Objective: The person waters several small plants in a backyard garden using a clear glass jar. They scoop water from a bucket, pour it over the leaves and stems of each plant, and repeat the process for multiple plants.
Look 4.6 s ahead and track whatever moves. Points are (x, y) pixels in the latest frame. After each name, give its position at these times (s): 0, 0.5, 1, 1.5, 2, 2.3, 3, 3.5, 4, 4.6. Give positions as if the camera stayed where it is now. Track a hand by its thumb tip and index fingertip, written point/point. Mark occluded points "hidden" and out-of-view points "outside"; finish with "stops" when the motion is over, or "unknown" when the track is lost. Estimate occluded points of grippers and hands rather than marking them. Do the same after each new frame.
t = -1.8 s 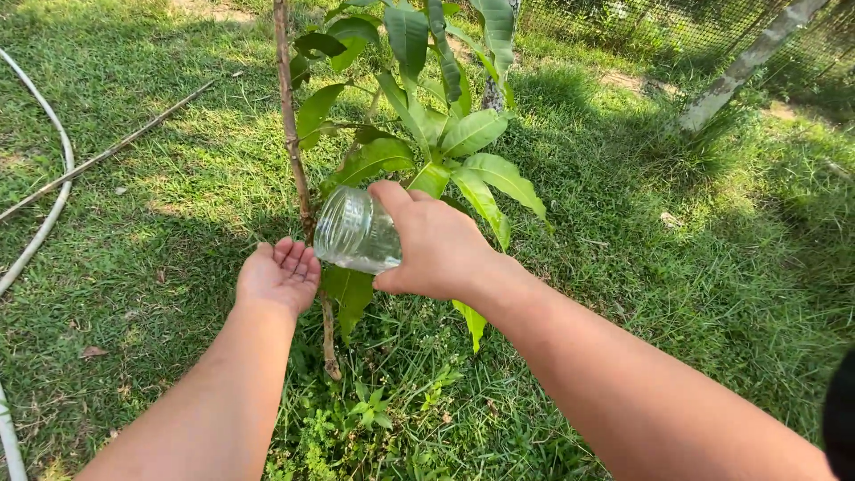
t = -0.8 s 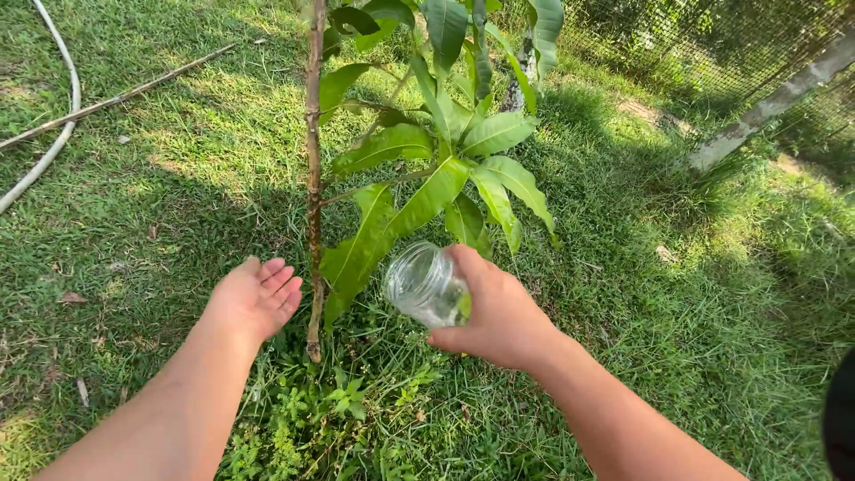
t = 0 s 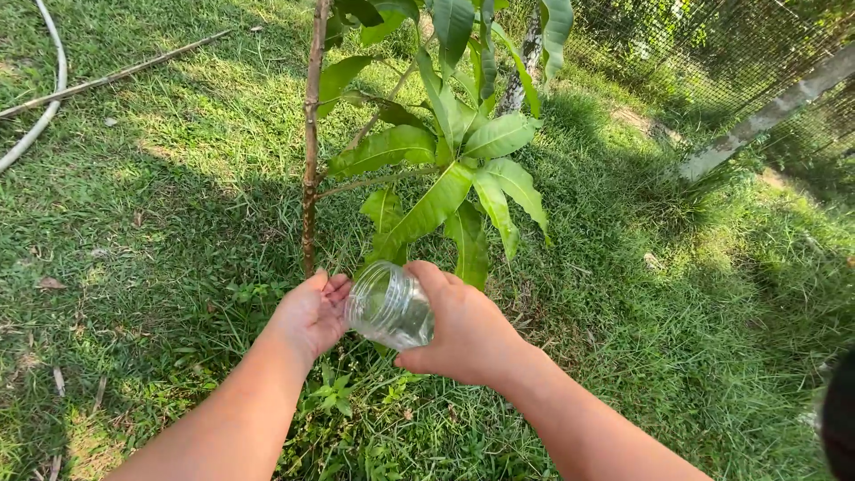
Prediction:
clear glass jar: (398, 311) (421, 292) (409, 259) (435, 267) (416, 291) (379, 342) (404, 297) (415, 294) (376, 301) (426, 204)
left hand: (323, 272)/(342, 280) (296, 253)/(319, 258) (310, 228)/(329, 225) (297, 76)/(334, 93) (251, 215)/(279, 219) (272, 299)/(297, 299) (331, 238)/(351, 237) (262, 194)/(292, 203) (284, 284)/(307, 281) (326, 143)/(345, 144)
right hand: (399, 358)/(407, 267) (415, 342)/(432, 256) (395, 307)/(421, 227) (417, 314)/(446, 230) (409, 349)/(427, 258) (393, 388)/(378, 301) (389, 349)/(415, 261) (396, 343)/(427, 260) (381, 350)/(382, 258) (402, 249)/(438, 171)

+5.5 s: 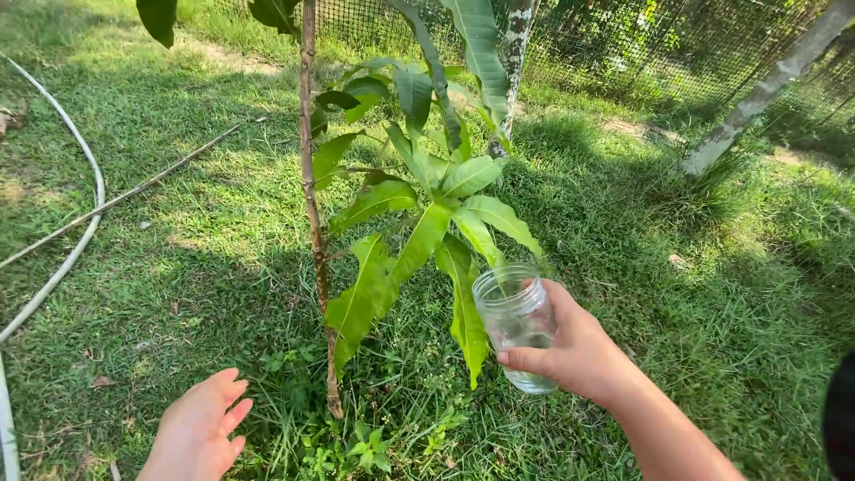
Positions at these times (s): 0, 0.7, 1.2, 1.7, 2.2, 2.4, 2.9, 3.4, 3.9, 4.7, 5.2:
clear glass jar: (518, 327) (437, 328) (486, 315) (574, 223) (515, 109) (508, 108) (478, 93) (476, 103) (457, 103) (506, 157) (460, 143)
left hand: (239, 384)/(240, 371) (441, 344)/(389, 282) (514, 329)/(460, 276) (347, 157)/(369, 169) (425, 148)/(436, 146) (431, 154)/(441, 155) (415, 153)/(428, 151) (413, 148)/(422, 150) (371, 149)/(386, 145) (434, 180)/(445, 186) (375, 153)/(385, 165)
right hand: (500, 360)/(517, 295) (423, 378)/(427, 296) (470, 375)/(493, 278) (567, 271)/(581, 187) (522, 163)/(528, 66) (513, 158)/(515, 65) (485, 146)/(480, 44) (485, 152)/(478, 56) (465, 153)/(465, 57) (515, 199)/(516, 116) (458, 191)/(472, 113)

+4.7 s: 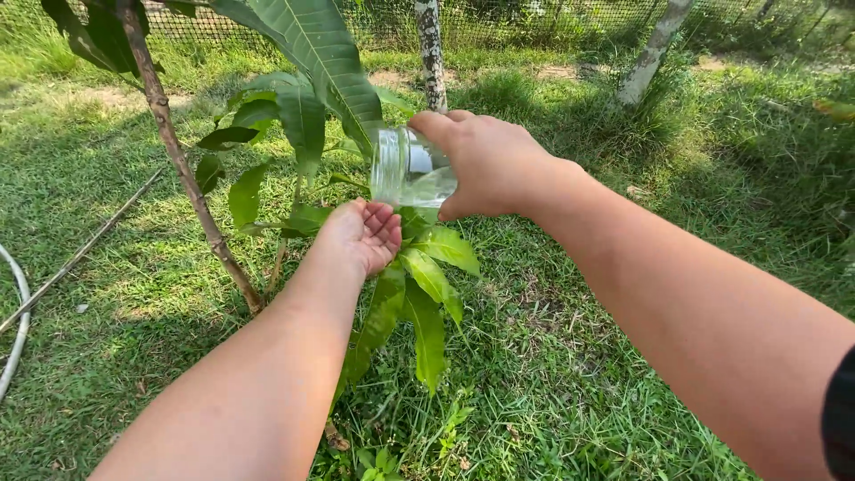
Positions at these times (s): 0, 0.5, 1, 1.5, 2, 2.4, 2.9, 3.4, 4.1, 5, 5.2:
clear glass jar: (421, 171) (363, 170) (309, 176) (186, 71) (265, 171) (291, 221) (233, 161) (324, 273) (290, 249) (291, 296) (299, 308)
left hand: (360, 202)/(374, 206) (278, 195)/(292, 208) (107, 245)/(122, 237) (145, 114)/(157, 111) (196, 215)/(201, 228) (182, 273)/(198, 272) (212, 178)/(224, 174) (210, 329)/(218, 328) (246, 258)/(264, 261) (272, 292)/(288, 301) (279, 314)/(293, 331)
right hand: (444, 217)/(420, 121) (375, 228)/(369, 129) (322, 237)/(327, 131) (220, 140)/(186, 11) (260, 226)/(287, 133) (305, 269)/(294, 176) (261, 221)/(239, 114) (335, 322)/(326, 229) (310, 295)/(288, 204) (316, 337)/(280, 256) (302, 364)/(313, 269)

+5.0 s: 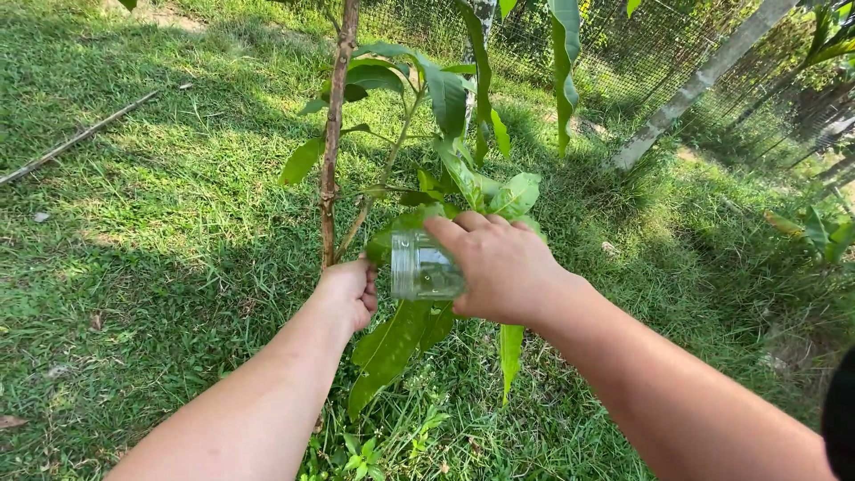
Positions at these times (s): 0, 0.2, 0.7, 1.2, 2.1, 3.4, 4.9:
clear glass jar: (438, 267) (447, 280) (447, 370) outside hidden outside outside
left hand: (359, 256)/(374, 269) (360, 280)/(365, 300) (357, 385)/(336, 357) outside/(414, 439) unknown
right hand: (458, 312)/(434, 226) (451, 335)/(458, 247) (436, 416)/(455, 325) outside/(451, 465) outside outside outside/(624, 444)

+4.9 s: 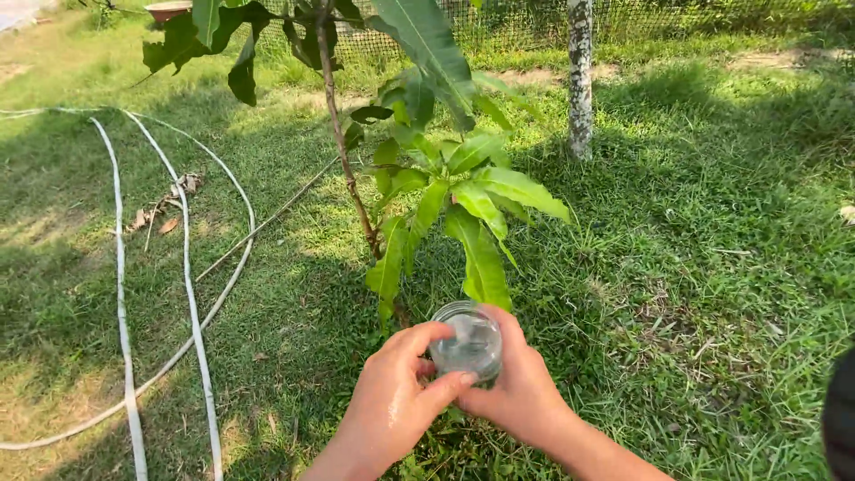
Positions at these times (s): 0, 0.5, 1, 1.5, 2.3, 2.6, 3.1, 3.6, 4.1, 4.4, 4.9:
clear glass jar: (465, 347) (532, 321) (468, 210) (354, 152) (349, 131) (369, 136) (348, 153) (338, 144) (349, 141) (352, 140) (380, 133)
left hand: (468, 383)/(452, 339) (388, 364)/(387, 365) (303, 226)/(309, 230) (329, 186)/(335, 182) (353, 172)/(357, 168) (350, 168)/(354, 170) (337, 188)/(343, 185) (348, 178)/(356, 173) (346, 171)/(345, 175) (335, 185)/(342, 189) (367, 165)/(374, 167)
right hand: (456, 392)/(478, 313) (510, 354)/(546, 281) (449, 241)/(468, 178) (342, 185)/(365, 114) (342, 164)/(360, 97) (358, 163)/(383, 104) (336, 179)/(362, 121) (328, 172)/(349, 117) (341, 166)/(359, 115) (344, 166)/(362, 113) (377, 161)/(388, 104)

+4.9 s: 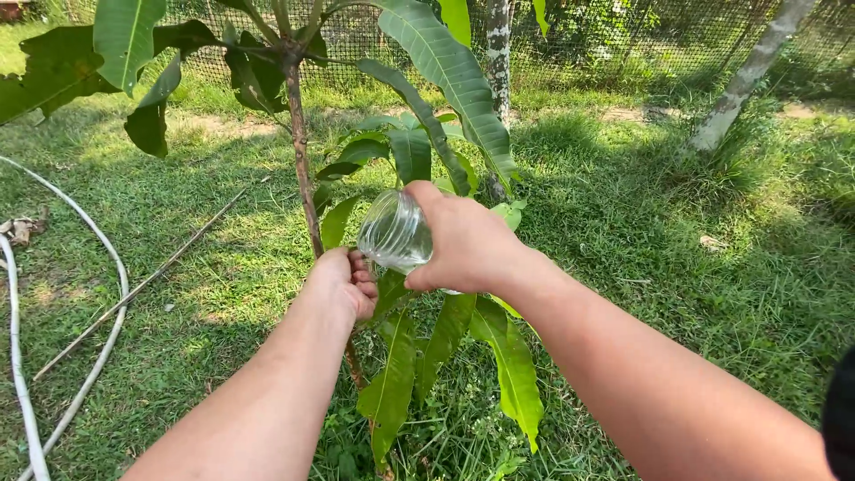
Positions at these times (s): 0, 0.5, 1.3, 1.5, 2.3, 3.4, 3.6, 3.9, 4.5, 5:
clear glass jar: (405, 238) (411, 230) (366, 230) (402, 212) (393, 267) (388, 277) (332, 287) (246, 321) (249, 316) (233, 306)
left hand: (343, 254)/(358, 259) (358, 251)/(361, 250) (312, 275)/(322, 269) (337, 241)/(346, 239) (304, 301)/(319, 297) (398, 293)/(377, 252) (359, 297)/(323, 245) (278, 316)/(243, 261) (281, 365)/(234, 271) (267, 353)/(220, 260)
right hand: (408, 283)/(410, 195) (411, 273)/(417, 188) (385, 278)/(381, 190) (402, 254)/(411, 169) (399, 312)/(399, 222) (350, 298)/(391, 233) (304, 322)/(334, 239) (269, 314)/(273, 266) (314, 281)/(312, 300) (283, 288)/(290, 296)

